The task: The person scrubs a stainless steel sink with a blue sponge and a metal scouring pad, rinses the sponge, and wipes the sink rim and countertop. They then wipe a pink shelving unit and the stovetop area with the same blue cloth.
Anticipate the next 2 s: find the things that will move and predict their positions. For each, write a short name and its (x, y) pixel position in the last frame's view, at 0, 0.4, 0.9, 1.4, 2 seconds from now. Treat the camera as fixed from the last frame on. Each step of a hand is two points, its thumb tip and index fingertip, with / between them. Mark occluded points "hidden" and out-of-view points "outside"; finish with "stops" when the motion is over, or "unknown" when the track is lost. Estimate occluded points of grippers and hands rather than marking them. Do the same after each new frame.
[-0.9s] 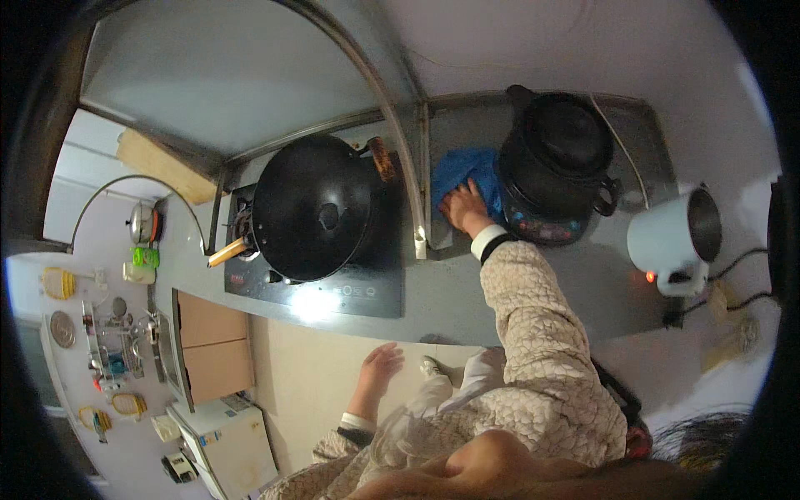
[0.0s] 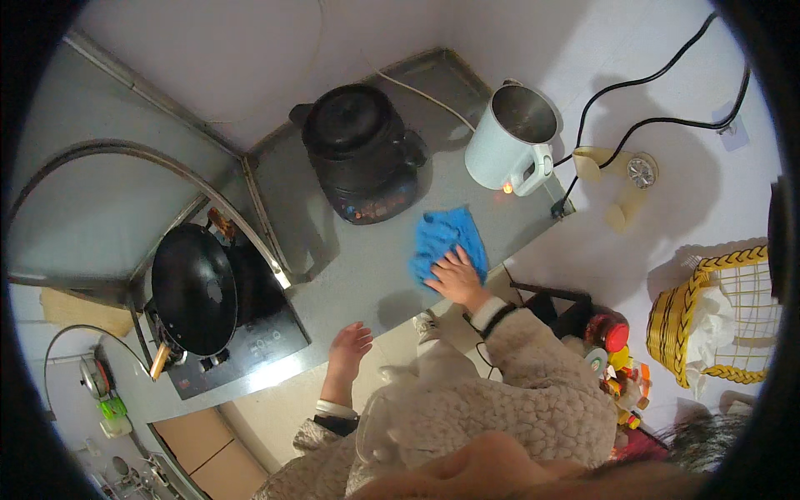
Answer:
blue cloth: (448, 247) (518, 217) (430, 235) (355, 300) (289, 325)
left hand: (350, 328)/(358, 325) (343, 334)/(351, 331) (325, 352)/(332, 344) (254, 437)/(255, 427) (257, 459)/(258, 453)
right hand: (434, 274)/(440, 262) (493, 227)/(502, 218) (409, 247)/(414, 226) (330, 314)/(333, 296) (283, 340)/(280, 318)

